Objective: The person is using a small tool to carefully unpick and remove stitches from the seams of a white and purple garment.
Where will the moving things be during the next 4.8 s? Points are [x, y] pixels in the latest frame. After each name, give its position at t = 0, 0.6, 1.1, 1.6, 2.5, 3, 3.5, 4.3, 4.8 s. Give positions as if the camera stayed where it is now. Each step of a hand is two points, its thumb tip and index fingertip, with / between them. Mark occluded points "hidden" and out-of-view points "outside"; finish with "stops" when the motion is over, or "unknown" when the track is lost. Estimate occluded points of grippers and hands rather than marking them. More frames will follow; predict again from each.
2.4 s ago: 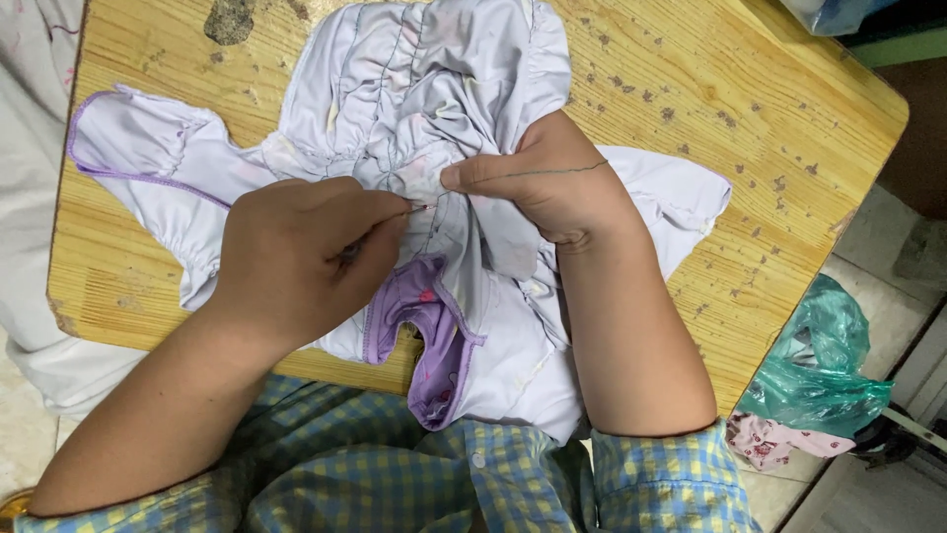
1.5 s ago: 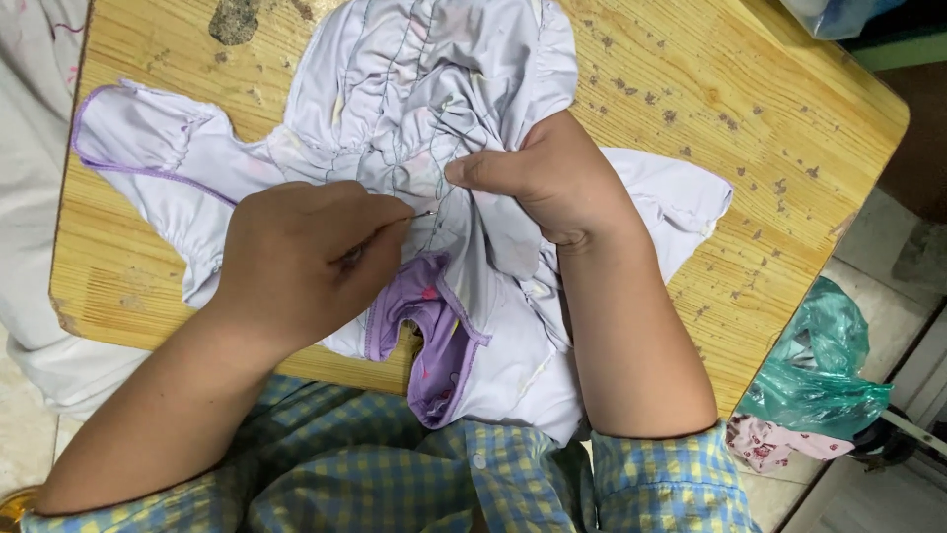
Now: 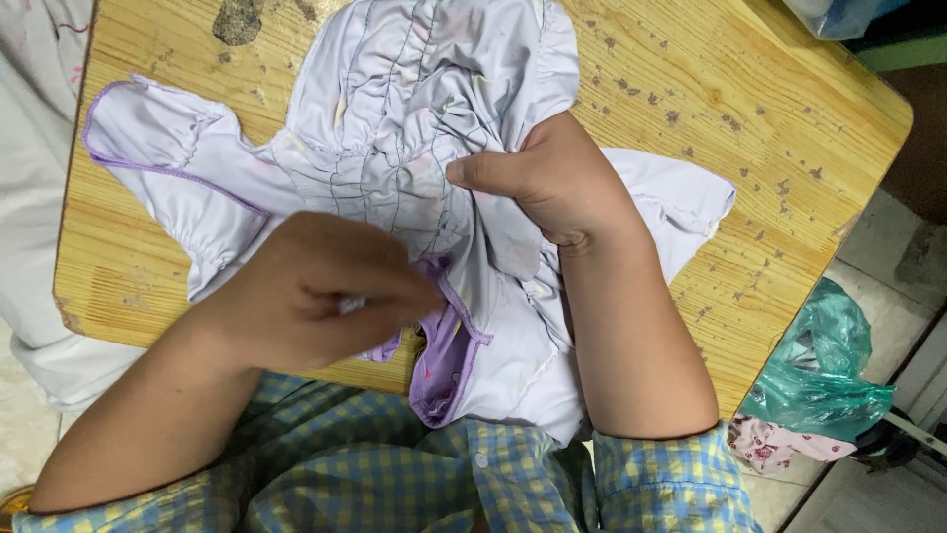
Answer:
white-handled seam ripper: hidden [412, 219] [418, 225] [415, 229] [413, 227] [383, 216] [310, 221] [205, 297] [438, 225]
left hand: [423, 298]/[436, 313] [394, 220]/[408, 232] [406, 230]/[419, 237] [401, 230]/[410, 238] [398, 227]/[398, 256] [424, 221]/[418, 194] [377, 221]/[379, 226] [289, 327]/[287, 316] [444, 230]/[444, 219]
right hand: [451, 174]/[475, 164] [448, 168]/[446, 117] [448, 172]/[444, 132] [456, 165]/[549, 165] [454, 163]/[462, 151] [452, 166]/[488, 162] [450, 169]/[514, 167] [453, 173]/[446, 100] [450, 167]/[548, 158]

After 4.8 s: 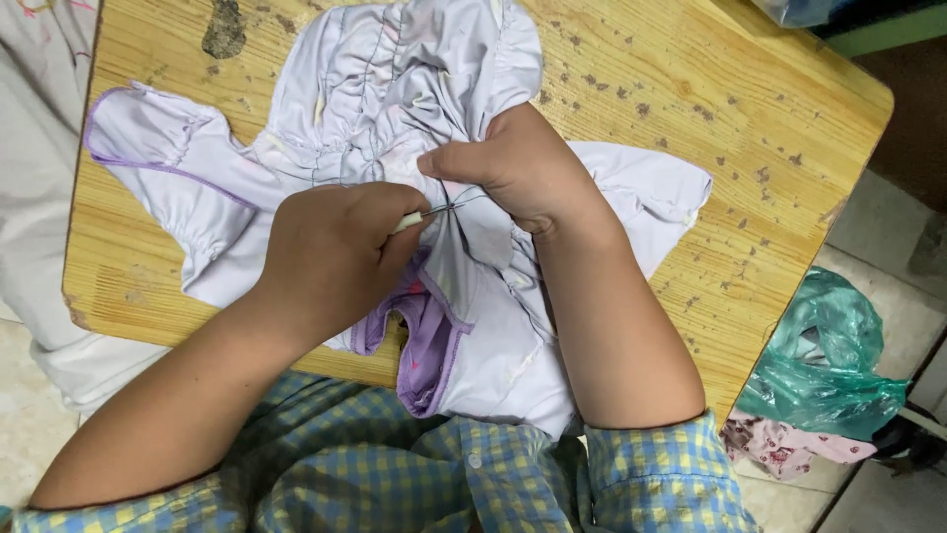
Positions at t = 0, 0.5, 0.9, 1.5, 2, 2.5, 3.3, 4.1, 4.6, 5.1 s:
white and purple garment: [429, 201] [425, 199] [424, 202] [428, 220] [455, 181] [449, 173] [444, 176] [449, 176] [450, 170] [452, 169]
white-handled seam ripper: [414, 219] hidden hidden hidden outside [319, 156] [377, 167] [403, 177] [381, 181] [398, 176]
left hand: [421, 223]/[420, 212] [352, 50]/[342, 61] outside unknown
right hand: [424, 163]/[515, 151] [421, 161]/[415, 106] [437, 164]/[465, 115] [444, 213]/[444, 112] [460, 129]/[548, 135] [482, 136]/[481, 113] [474, 139]/[481, 133] [480, 134]/[482, 122] [484, 130]/[485, 121] [488, 132]/[492, 125]

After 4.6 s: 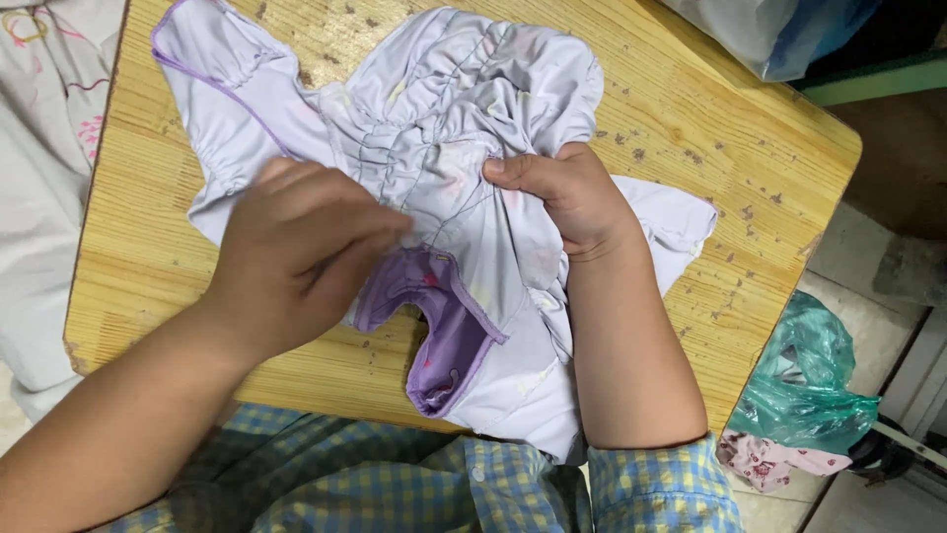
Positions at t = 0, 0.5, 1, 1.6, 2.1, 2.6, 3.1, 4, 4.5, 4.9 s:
white-handled seam ripper: [402, 234] [415, 224] [413, 245] [358, 212] [412, 223] [415, 223] [415, 220] [413, 222] [420, 226] [406, 246]
left hand: [390, 234]/[407, 231] [385, 214]/[410, 219] [401, 239]/[420, 239] [358, 209]/[376, 202] [391, 224]/[405, 219] [378, 217]/[400, 222] [376, 214]/[396, 223] [384, 218]/[402, 224] [394, 221]/[410, 229] [387, 236]/[408, 235]
right hand: [492, 174]/[492, 166] [496, 176]/[499, 169] [486, 179]/[487, 166] [446, 223]/[472, 225] [462, 218]/[472, 208] [462, 217]/[469, 205] [460, 218]/[467, 204] [464, 211]/[505, 211] [465, 212]/[498, 214] [465, 208]/[522, 203]

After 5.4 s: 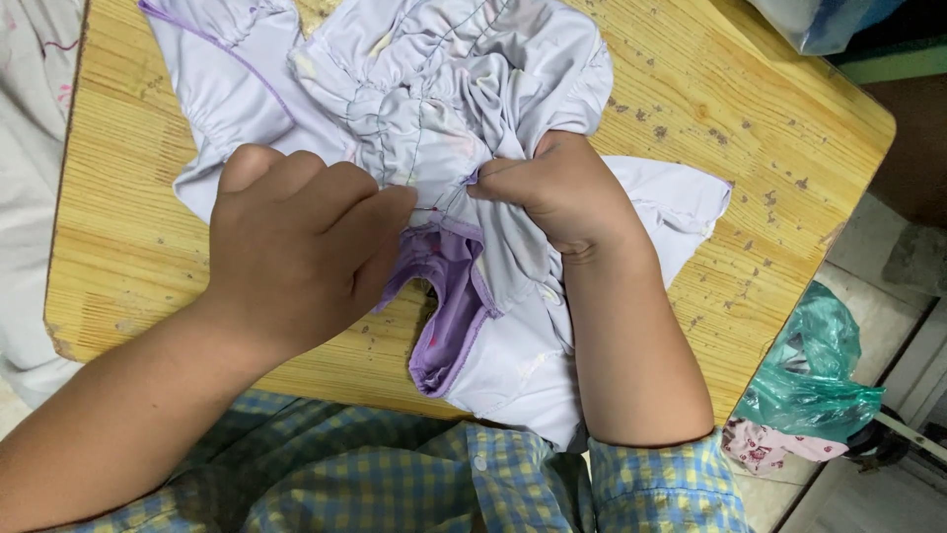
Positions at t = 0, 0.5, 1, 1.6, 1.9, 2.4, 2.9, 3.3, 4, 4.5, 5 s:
white and purple garment: [456, 175] [455, 175] [451, 171] [457, 171] [456, 169] [454, 172] [459, 182] [450, 178] [471, 179] [458, 166] [459, 149]
white-handled seam ripper: [420, 209] [426, 213] [405, 231] [423, 213] [421, 211] [428, 216] [417, 193] [379, 225] [345, 203] [347, 212] [394, 216]
left hand: [378, 199]/[406, 209] [393, 204]/[412, 208] [387, 222]/[407, 220] [384, 199]/[408, 208] [387, 201]/[408, 205] [409, 209]/[422, 218] [400, 192]/[417, 196] [407, 226]/[400, 221] [392, 201]/[385, 211] [394, 205]/[385, 221] [382, 219]/[383, 205]
right hand: [475, 187]/[548, 159] [472, 184]/[544, 165] [469, 182]/[503, 192] [474, 176]/[548, 161] [473, 175]/[547, 162] [471, 175]/[530, 169] [448, 232]/[443, 197] [463, 185]/[523, 190] [417, 248]/[426, 272] [437, 205]/[436, 225] [449, 194]/[455, 223]

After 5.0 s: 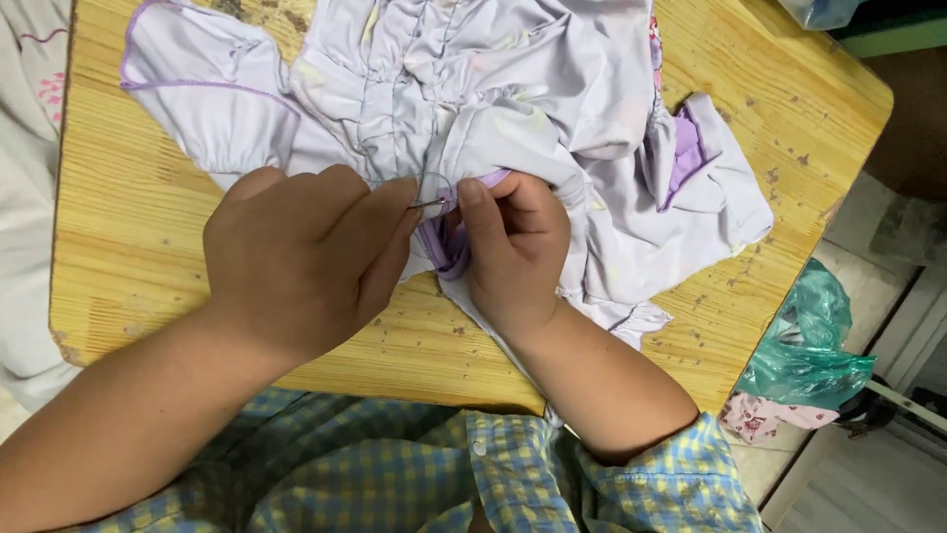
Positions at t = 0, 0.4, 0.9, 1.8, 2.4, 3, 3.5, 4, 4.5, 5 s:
white-handled seam ripper: [420, 206] [413, 197] [421, 194] [426, 190] [428, 191] [384, 191] [367, 181] [427, 203] stops
left hand: [409, 209]/[409, 195] [399, 200]/[398, 200] [401, 201]/[405, 204] [403, 194]/[410, 201] [409, 194]/[415, 194] [426, 194]/[418, 195] [409, 182]/[408, 197] [415, 208]/[406, 198] [414, 212]/[407, 204] [412, 203]/[403, 210]
right hand: [472, 182]/[476, 210] [468, 184]/[475, 215] [468, 185]/[468, 220] [475, 178]/[478, 216] [467, 178]/[475, 219] [467, 179]/[466, 215] [435, 190]/[438, 202] [462, 189]/[473, 218] stops

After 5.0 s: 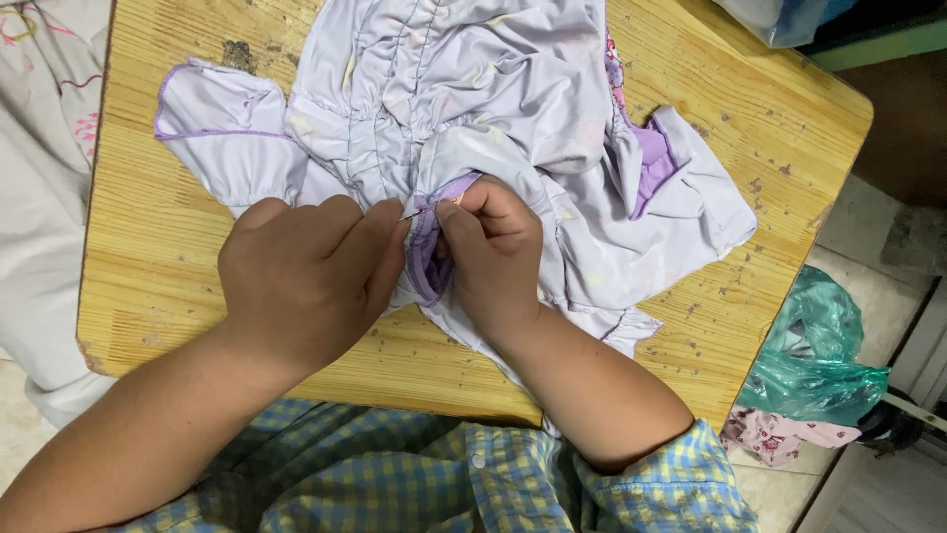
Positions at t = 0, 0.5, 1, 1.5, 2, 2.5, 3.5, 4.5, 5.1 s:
white-handled seam ripper: [407, 218] [413, 213] [410, 215] [414, 213] [411, 213] [413, 211] hidden [345, 195] [403, 214]
left hand: [397, 217]/[390, 224] [394, 214]/[395, 233] [397, 216]/[384, 240] [398, 214]/[401, 236] [396, 215]/[395, 229] [397, 214]/[394, 226] [364, 232]/[375, 227] [387, 188]/[378, 214] [390, 219]/[390, 216]
right hand: [446, 204]/[461, 234] [446, 204]/[460, 235] [448, 202]/[461, 233] [448, 200]/[463, 232] [450, 199]/[465, 232] [450, 199]/[467, 230] [442, 199]/[452, 232] [417, 216]/[432, 222] [431, 214]/[444, 225]

